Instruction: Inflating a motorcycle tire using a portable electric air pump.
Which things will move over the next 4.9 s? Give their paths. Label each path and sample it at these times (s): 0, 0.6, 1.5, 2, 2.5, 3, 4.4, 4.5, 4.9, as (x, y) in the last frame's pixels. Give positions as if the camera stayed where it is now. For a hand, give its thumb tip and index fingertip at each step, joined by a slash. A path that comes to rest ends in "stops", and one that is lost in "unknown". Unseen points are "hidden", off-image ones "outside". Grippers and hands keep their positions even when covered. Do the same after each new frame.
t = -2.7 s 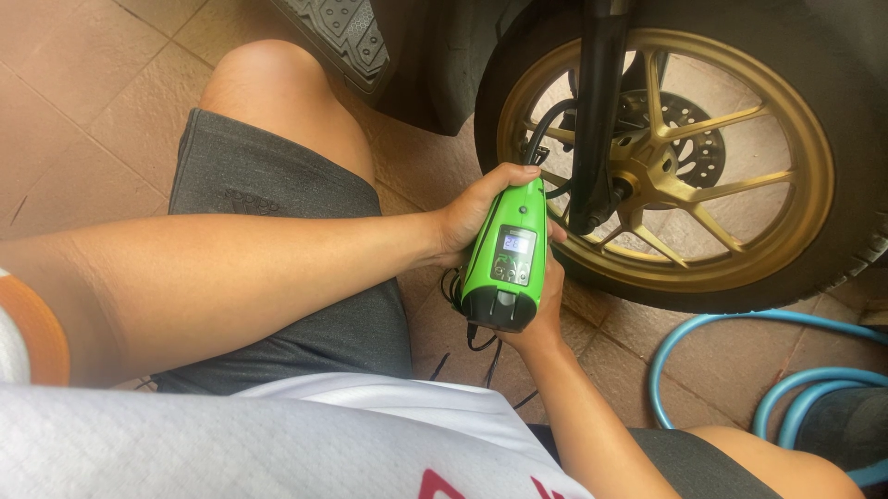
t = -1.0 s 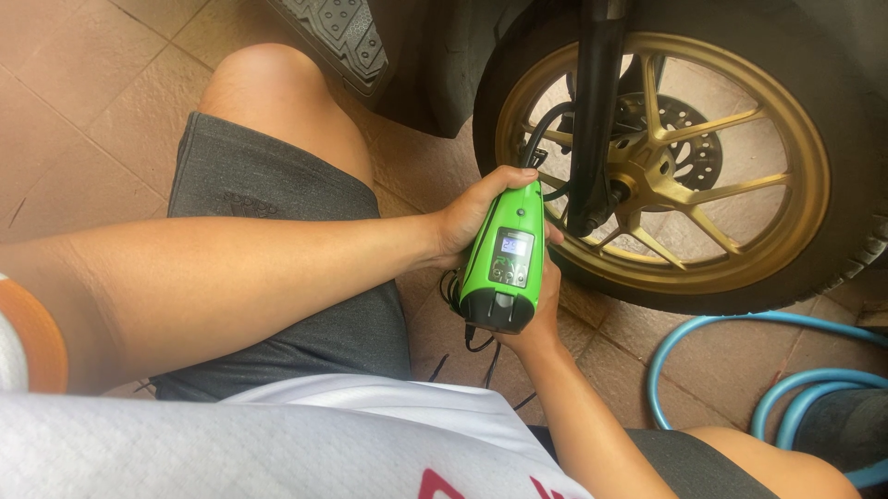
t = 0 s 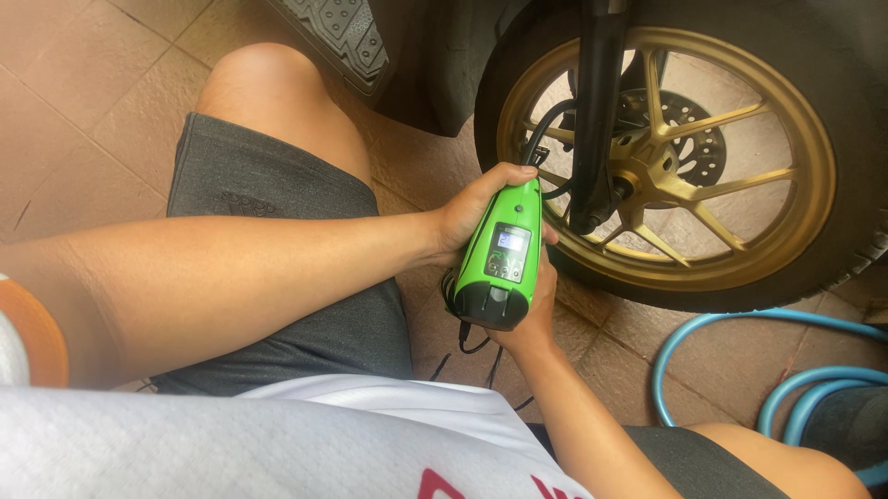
green portable electric air pump: (502, 249) (503, 249) (507, 253) (507, 252) (507, 252) (496, 252) (434, 271) (436, 276) (442, 279)
left hand: (529, 167)/(546, 223) (527, 164)/(546, 210) (538, 169)/(550, 223) (538, 169)/(550, 225) (537, 169)/(551, 225) (529, 162)/(540, 214) (473, 196)/(461, 233) (478, 199)/(467, 238) (479, 205)/(475, 245)
right hand: (469, 281)/(493, 251) (473, 280)/(492, 249) (464, 280)/(495, 244) (463, 277)/(500, 240) (462, 276)/(501, 241) (456, 286)/(501, 230) (580, 141)/(569, 145) (554, 139)/(572, 143) (556, 180)/(560, 172)

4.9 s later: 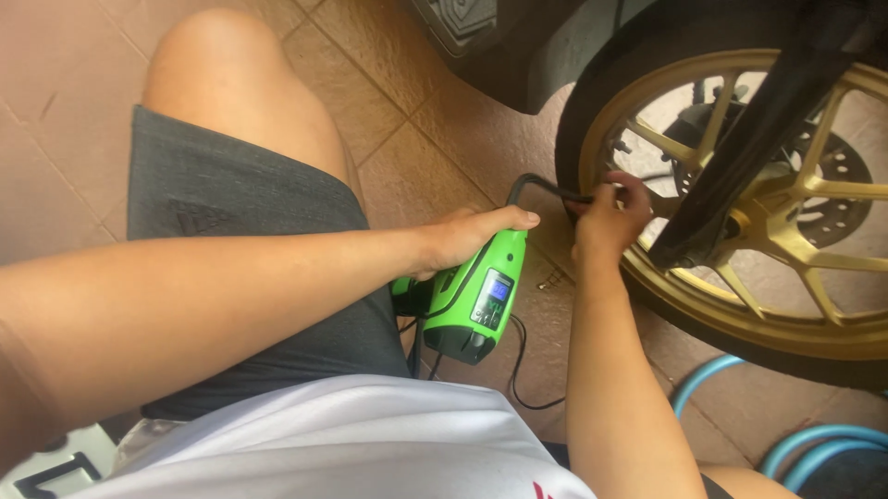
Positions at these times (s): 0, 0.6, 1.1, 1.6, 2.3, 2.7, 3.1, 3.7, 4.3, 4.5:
green portable electric air pump: (473, 292) (482, 310) (478, 294) (486, 301) (490, 302) (496, 308) stops
small metal valve cap: (548, 281) hidden hidden hidden (593, 192) (615, 167) (611, 159) stops
left hand: (537, 221)/(518, 260) (539, 238)/(511, 271) (536, 234)/(495, 257) (551, 245)/(493, 253) (553, 243)/(507, 264) (561, 255)/(507, 265) (562, 257)/(510, 274) (564, 262)/(509, 275) stops
right hand: (617, 190)/(625, 181) (521, 249)/(485, 249) (524, 284)/(544, 289) (517, 274)/(520, 277) (592, 191)/(598, 187) (619, 168)/(629, 162) (613, 158)/(622, 154) (608, 159)/(619, 151) (623, 139)/(605, 159) (620, 150)/(608, 173)

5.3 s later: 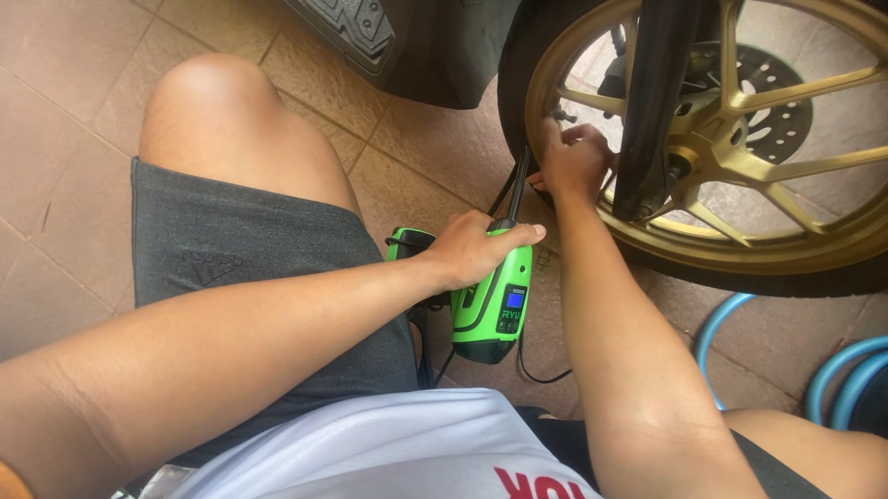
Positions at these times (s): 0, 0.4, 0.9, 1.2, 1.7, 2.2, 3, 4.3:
right hand: (558, 115)/(555, 144) (563, 122)/(574, 121) (583, 111)/(567, 136) (562, 125)/(562, 130) (571, 110)/(575, 131) (566, 121)/(577, 121) (568, 123)/(585, 134) (562, 113)/(564, 110)

